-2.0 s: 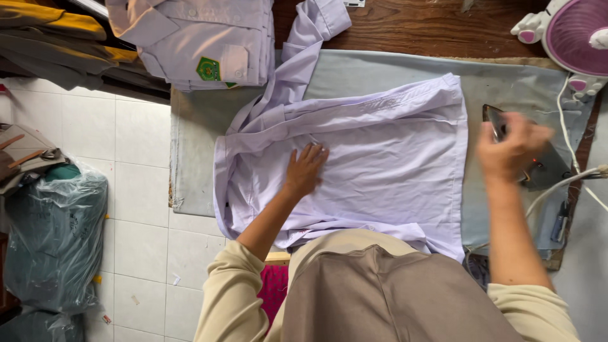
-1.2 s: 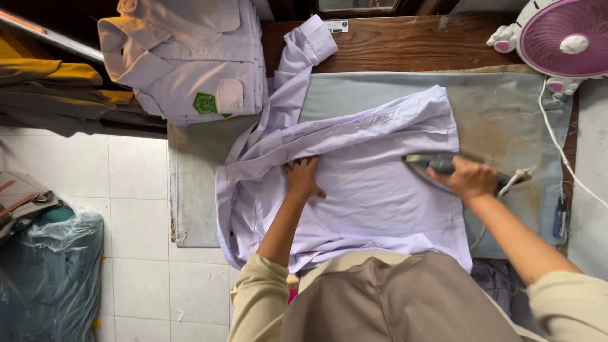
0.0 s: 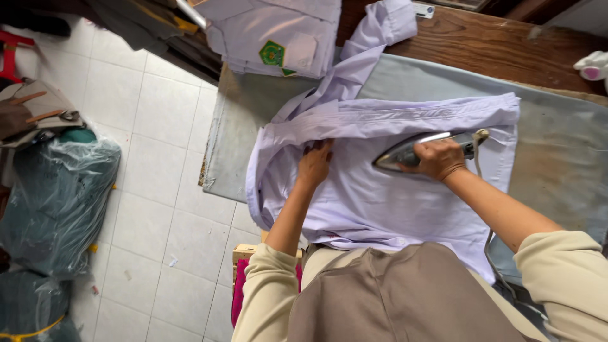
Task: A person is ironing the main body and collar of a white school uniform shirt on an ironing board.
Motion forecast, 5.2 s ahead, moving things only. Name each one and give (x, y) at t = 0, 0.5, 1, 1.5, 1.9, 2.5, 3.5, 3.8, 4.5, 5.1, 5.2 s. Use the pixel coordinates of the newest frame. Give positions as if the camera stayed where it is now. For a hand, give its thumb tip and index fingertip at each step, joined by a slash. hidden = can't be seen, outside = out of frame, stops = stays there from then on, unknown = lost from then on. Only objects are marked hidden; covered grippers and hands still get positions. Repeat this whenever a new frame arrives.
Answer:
grey electric iron: (423, 155) (381, 139) (346, 146) (316, 151) (301, 145) (293, 148) (269, 164) (277, 161) (290, 167) (348, 145) (348, 144)
white long-sleeved uniform shirt: (380, 181) (372, 177) (369, 174) (347, 175) (350, 169) (352, 171) (333, 172) (336, 172) (342, 171) stops
left hand: (333, 158)/(333, 143) (295, 160)/(282, 141) (246, 149)/(245, 141) (228, 148)/(226, 138) (241, 151)/(236, 151) (244, 178)/(243, 183) (233, 182)/(224, 179) (238, 183)/(231, 183) (238, 168)/(238, 170) stops
right hand: (398, 174)/(422, 159) (359, 141)/(385, 138) (324, 162)/(344, 148) (294, 155)/(316, 150) (277, 147)/(299, 140) (273, 160)/(292, 148) (263, 187)/(268, 169) (270, 182)/(278, 165) (272, 179)/(293, 170) (323, 146)/(352, 141) (326, 148)/(352, 140)

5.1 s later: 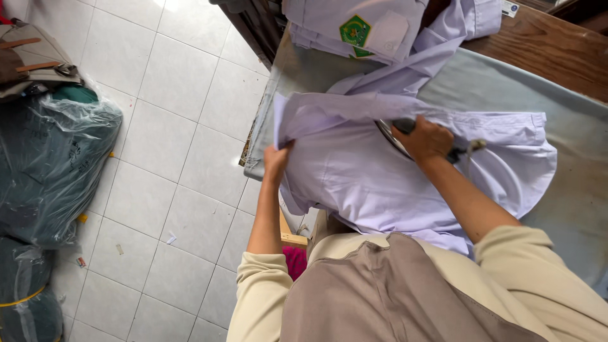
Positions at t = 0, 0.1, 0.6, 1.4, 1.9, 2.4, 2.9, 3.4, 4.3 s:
grey electric iron: (416, 139) (414, 138) (397, 137) (443, 191) (489, 217) (545, 212) (582, 208) (492, 200) (325, 167)
white long-sleeved uniform shirt: (404, 171) (401, 169) (400, 172) (403, 170) (400, 173) (406, 179) (400, 180) (414, 181) (412, 179)
left hand: (296, 145)/(292, 151) (292, 143)/(289, 149) (292, 143)/(289, 148) (289, 140)/(282, 144) (292, 141)/(281, 144) (291, 140)/(282, 138) (291, 141)/(278, 143) (286, 155)/(279, 146) (277, 182)/(270, 181)
right hand: (389, 136)/(420, 135) (389, 138)/(418, 134) (373, 134)/(400, 133) (400, 200)/(426, 195) (437, 219)/(462, 222) (489, 206)/(510, 212) (522, 194)/(552, 207) (441, 204)/(473, 205) (311, 171)/(328, 162)

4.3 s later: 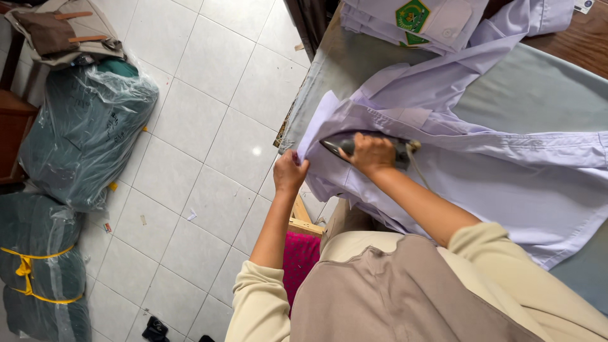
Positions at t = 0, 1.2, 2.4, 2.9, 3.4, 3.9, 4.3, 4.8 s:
grey electric iron: (364, 149) (484, 209) outside stops
white long-sleeved uniform shirt: (447, 176) (445, 183) (435, 177) (550, 146) (540, 134) (494, 132) (502, 144) (497, 149)
left hand: (306, 167)/(298, 165) (331, 144)/(320, 143) (346, 141)/(345, 126) (459, 15)/(432, 7) (485, 38)/(472, 3) (397, 137)/(375, 136) (367, 156)/(353, 152) (344, 163)/(336, 167)
right hand: (342, 157)/(360, 150) (449, 207)/(483, 215) (572, 184)/outside outside outside (520, 262)/(528, 272) (558, 283)/(555, 292) (507, 301)/(516, 301)

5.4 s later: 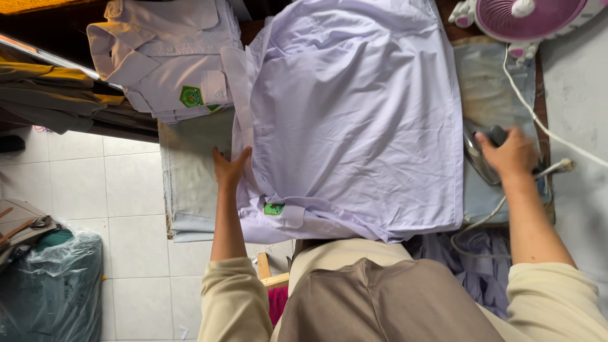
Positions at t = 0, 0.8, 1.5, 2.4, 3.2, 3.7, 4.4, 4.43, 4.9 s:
grey electric iron: (494, 156) (457, 135) (438, 128) (453, 113) (457, 97) (425, 123) (381, 122) (377, 128) (343, 138)
white long-sleeved uniform shirt: (351, 123) (342, 132) (341, 135) (348, 118) stops
left hand: (249, 153)/(213, 154) (222, 150)/(219, 146) (224, 149)/(221, 146) (401, 5)/outside (392, 16)/(392, 18) (217, 275)/(216, 281) (288, 331)/(288, 338) (282, 326)/(282, 330) (240, 269)/(239, 275)
right hand: (478, 139)/(507, 138) (437, 137)/(468, 139) (415, 143)/(440, 135) (431, 119)/(459, 121) (433, 103)/(462, 104) (405, 144)/(430, 135) (363, 139)/(385, 128) (361, 145)/(382, 133) (333, 164)/(345, 145)

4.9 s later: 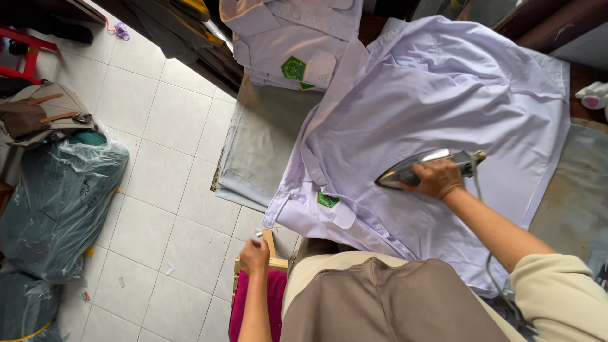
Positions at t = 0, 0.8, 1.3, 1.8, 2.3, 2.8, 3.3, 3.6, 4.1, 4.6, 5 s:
grey electric iron: (423, 171) (368, 143) (336, 127) (323, 134) (318, 126) (313, 130) (355, 185) (330, 149) (370, 172) (396, 198) (445, 156)
white long-sleeved uniform shirt: (423, 152) (432, 145) (421, 139) (420, 140) (410, 139) (409, 136) (413, 142) (420, 141) (424, 145) (424, 154) (420, 154)
left hand: (265, 246)/(261, 251) (298, 148)/(293, 149) (283, 143)/(280, 147) (298, 173)/(294, 180) (286, 172)/(284, 179) (286, 171)/(285, 179) (290, 176)/(288, 182) (292, 174)/(288, 179) (306, 156)/(289, 150) (294, 146)/(292, 149) (293, 148)/(293, 153)
right hand: (399, 190)/(420, 178) (346, 154)/(370, 145) (313, 136)/(335, 124) (310, 159)/(319, 142) (304, 148)/(311, 130) (294, 152)/(300, 135) (330, 199)/(351, 190) (307, 152)/(331, 148) (346, 175)/(372, 174) (371, 203)/(397, 204) (421, 147)/(451, 154)

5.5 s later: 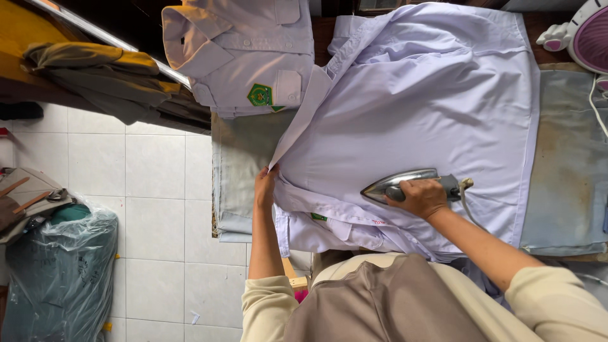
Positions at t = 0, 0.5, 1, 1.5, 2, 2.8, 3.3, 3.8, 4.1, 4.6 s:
grey electric iron: (409, 190) (420, 134) (488, 168) (502, 212) (538, 130) (550, 146) (546, 136) (488, 142) (457, 175) (422, 164)
left hand: (279, 168)/(279, 174) (280, 167)/(275, 171) (398, 192)/(392, 180) (394, 191)/(390, 189) (382, 195)/(387, 195) (489, 174)/(488, 174) (482, 190)/(477, 189) (328, 306)/(330, 316) (332, 326)/(327, 329) (304, 314)/(300, 309)
right hand: (387, 206)/(408, 197) (395, 139)/(422, 134) (466, 167)/(499, 168) (479, 220)/(508, 219) (520, 116)/(546, 120) (525, 137)/(558, 143) (523, 123)/(554, 130) (464, 140)/(490, 137) (437, 193)/(460, 181) (404, 188)/(422, 170)

